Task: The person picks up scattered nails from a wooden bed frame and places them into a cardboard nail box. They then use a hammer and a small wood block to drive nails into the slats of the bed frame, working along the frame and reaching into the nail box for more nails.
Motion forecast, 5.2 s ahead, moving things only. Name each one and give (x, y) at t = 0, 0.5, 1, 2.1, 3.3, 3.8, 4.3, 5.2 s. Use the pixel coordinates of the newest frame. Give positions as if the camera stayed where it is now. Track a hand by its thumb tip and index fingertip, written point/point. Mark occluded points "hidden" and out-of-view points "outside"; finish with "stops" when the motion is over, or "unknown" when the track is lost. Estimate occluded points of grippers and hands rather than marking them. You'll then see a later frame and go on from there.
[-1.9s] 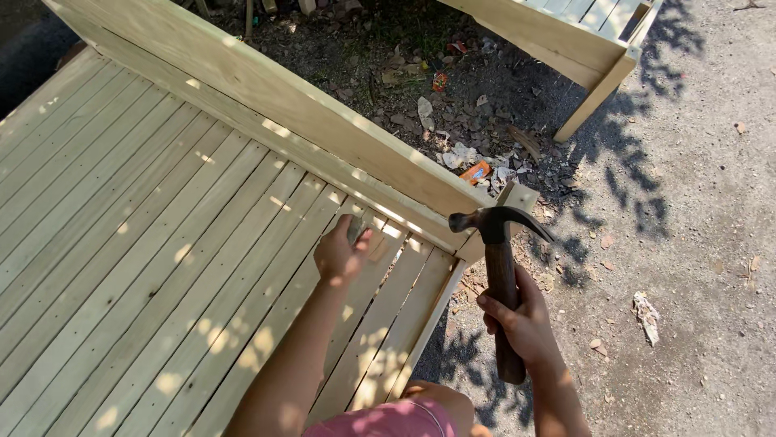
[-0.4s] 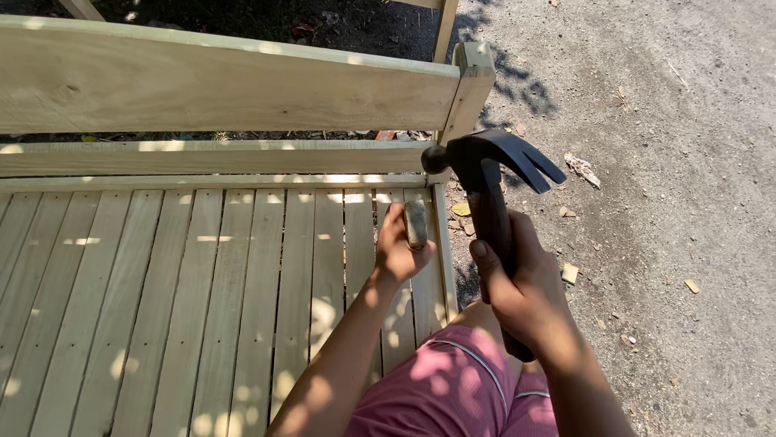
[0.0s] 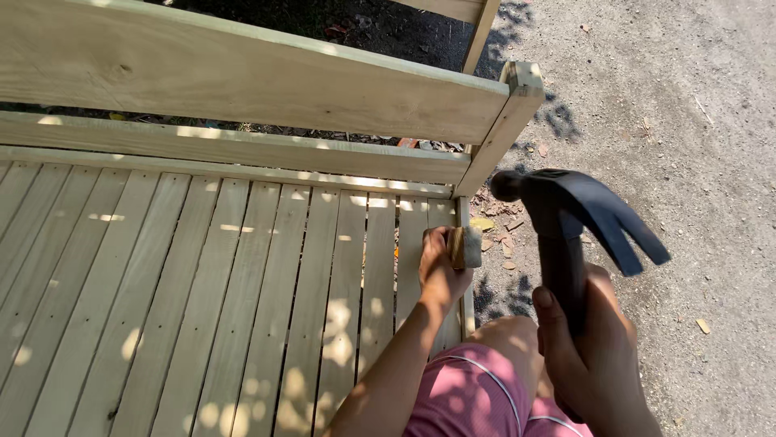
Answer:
claw hammer with dark wooden handle: (561, 257) (567, 272) (575, 235) (563, 202) (522, 247) (460, 245) (442, 220) (429, 225)
wedge-shaped wood block: (460, 248) (463, 243) (478, 237) (472, 228) (457, 228) (443, 227) stops
left hand: (466, 251)/(448, 230) (463, 253)/(435, 228) (458, 244)/(442, 237) (460, 239)/(442, 239) (451, 252)/(431, 239) (365, 293)/(359, 266) (358, 269)/(348, 240) (360, 266)/(349, 236)
right hand: (540, 296)/(551, 286) (549, 307)/(557, 299) (563, 269)/(574, 259) (563, 247)/(567, 245) (513, 267)/(515, 266) (445, 278)/(448, 269) (424, 237)/(433, 234) (414, 231)/(426, 234)

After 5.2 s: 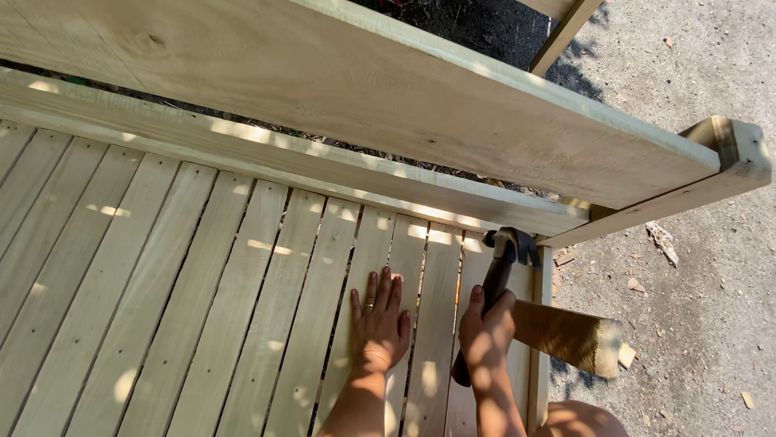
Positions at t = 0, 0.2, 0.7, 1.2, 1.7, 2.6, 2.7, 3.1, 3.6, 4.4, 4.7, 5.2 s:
claw hammer with dark wooden handle: (496, 282) (483, 275) (487, 268) (593, 336) (587, 356) (527, 323) (511, 321) (512, 335) (382, 428) (390, 378) (455, 345) (480, 303)
wedge-shaped wood block: (565, 336) (565, 336) (565, 336) (565, 336) outside (358, 307) (363, 316) (376, 296) (369, 270) (373, 274) (375, 275) (386, 261)
left hand: (405, 312)/(396, 273) (403, 315)/(394, 276) (404, 311)/(395, 275) (417, 318)/(403, 271) (527, 401)/(538, 361) (368, 288)/(356, 255) (370, 295)/(361, 263) (382, 287)/(377, 257) (369, 277)/(366, 279) (387, 263)/(380, 268) (386, 263)/(374, 269) (393, 264)/(385, 261)
right hand: (478, 286)/(490, 290) (465, 274)/(481, 281) (470, 278)/(478, 292) (577, 343)/(576, 346) (567, 360)/(565, 365) (505, 343)/(511, 343) (490, 341)/(500, 341) (503, 373)/(499, 374) outside outside/(454, 431) (448, 385)/(473, 372) (470, 342)/(485, 312)

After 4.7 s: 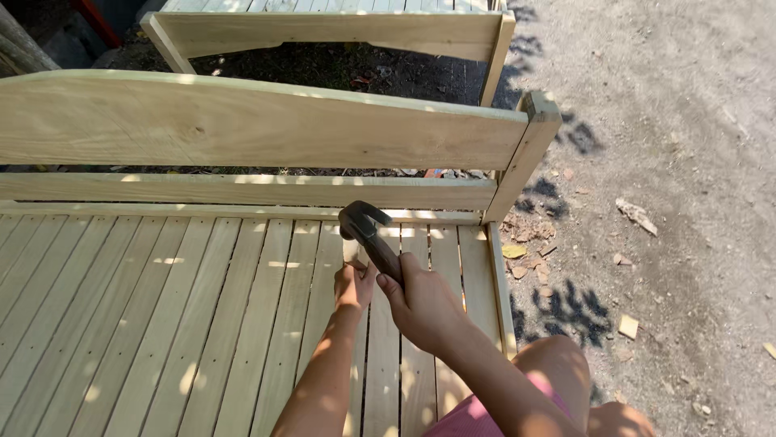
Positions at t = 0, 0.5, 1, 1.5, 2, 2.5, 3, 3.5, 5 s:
claw hammer with dark wooden handle: (378, 249) (387, 222) (400, 205) (403, 222) (437, 269) (407, 240) (404, 239) (422, 280) (370, 226)
wedge-shaped wood block: (352, 252) (357, 240) (359, 240) (358, 237) (357, 238) (357, 238) (357, 238) (362, 229) (315, 248)
left hand: (372, 262)/(366, 270) (378, 261)/(373, 262) (382, 256)/(372, 254) (379, 258)/(372, 259) (377, 291)/(352, 272) (377, 299)/(359, 279) (380, 298)/(361, 276) (379, 247)/(372, 224) (348, 265)/(343, 253)
right hand: (377, 270)/(395, 266) (383, 242)/(395, 231) (398, 224)/(409, 225) (401, 243)/(415, 249) (427, 279)/(431, 285) (404, 249)/(417, 253) (401, 247)/(413, 253) (414, 279)/(422, 297) (370, 236)/(384, 236)

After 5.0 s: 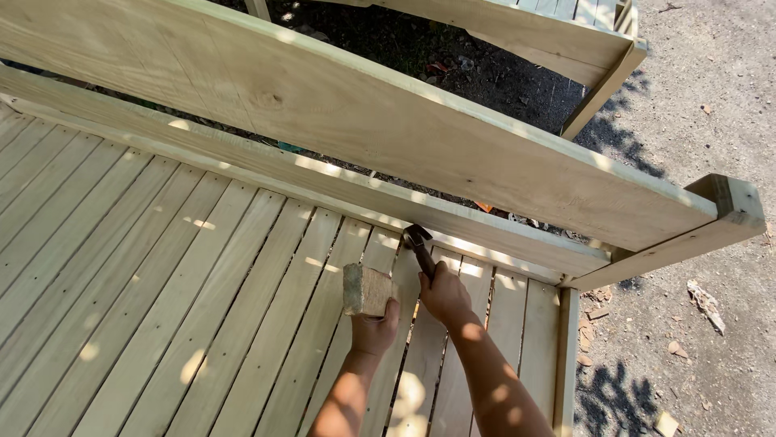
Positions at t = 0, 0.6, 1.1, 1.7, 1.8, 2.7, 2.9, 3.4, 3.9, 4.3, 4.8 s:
claw hammer with dark wooden handle: (424, 260) (430, 262) (438, 273) (448, 273) (438, 267) (467, 316) (509, 360) (584, 394) (569, 385) (536, 365) (528, 359)
wedge-shaped wood block: (369, 291) (384, 280) (376, 280) (377, 280) (374, 282) (369, 278) (356, 298) (404, 348) (495, 378) (526, 403) (457, 378)
left hand: (391, 300)/(388, 285) (400, 293)/(394, 273) (400, 292)/(400, 296) (398, 291)/(396, 289) (395, 289)/(397, 291) (392, 285)/(392, 284) (376, 292)/(362, 270) (413, 329)/(399, 301) (490, 357)/(488, 328) (515, 366)/(516, 338) (466, 348)/(457, 324)
right hand: (422, 273)/(436, 275) (425, 272)/(439, 278) (432, 284)/(443, 295) (442, 290)/(453, 292) (432, 279)/(441, 288) (465, 306)/(460, 328) (494, 366)/(499, 372) (556, 398)/(562, 391) (544, 386)/(544, 387) (514, 380)/(520, 377) (509, 374)/(513, 367)

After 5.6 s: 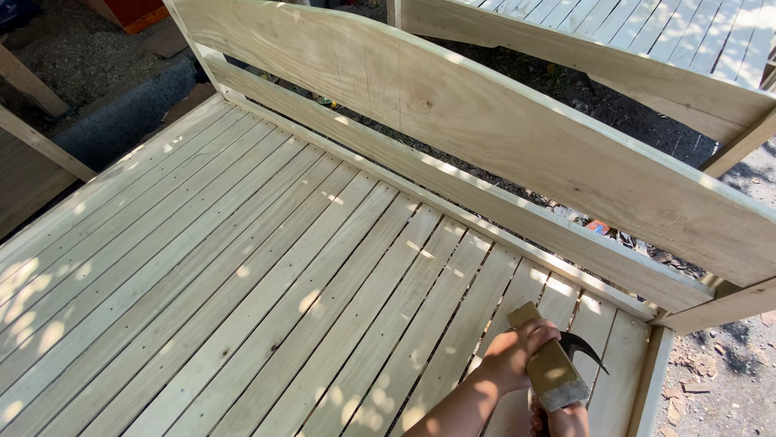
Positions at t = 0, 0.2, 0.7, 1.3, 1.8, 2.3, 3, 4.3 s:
claw hammer with dark wooden handle: (577, 350) (568, 393) (630, 412) outside outside outside outside outside
wedge-shaped wood block: (547, 357) (595, 363) (523, 376) (525, 349) stops
left hand: (553, 365)/(558, 337) (567, 373)/(564, 338) (550, 388)/(509, 337) (652, 410)/(619, 354) outside outside outside outside
right hand: (533, 391)/(539, 386) (546, 394)/(551, 390) (596, 404)/(603, 405) outside outside outside outside outside

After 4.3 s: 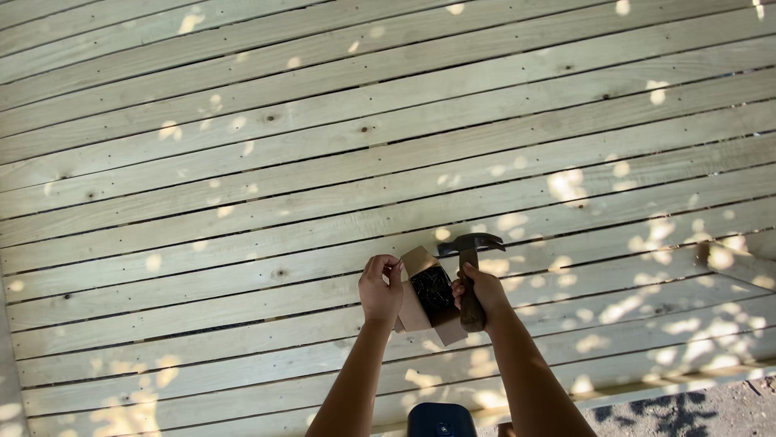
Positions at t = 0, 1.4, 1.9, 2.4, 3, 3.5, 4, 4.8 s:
claw hammer with dark wooden handle: (469, 269) outside outside outside outside outside outside outside
cardboard nail box: (429, 295) outside outside outside outside outside outside outside
left hand: (401, 259)/(397, 259) outside outside outside outside outside outside outside
right hand: (460, 259)/(455, 274) outside outside outside outside outside outside outside

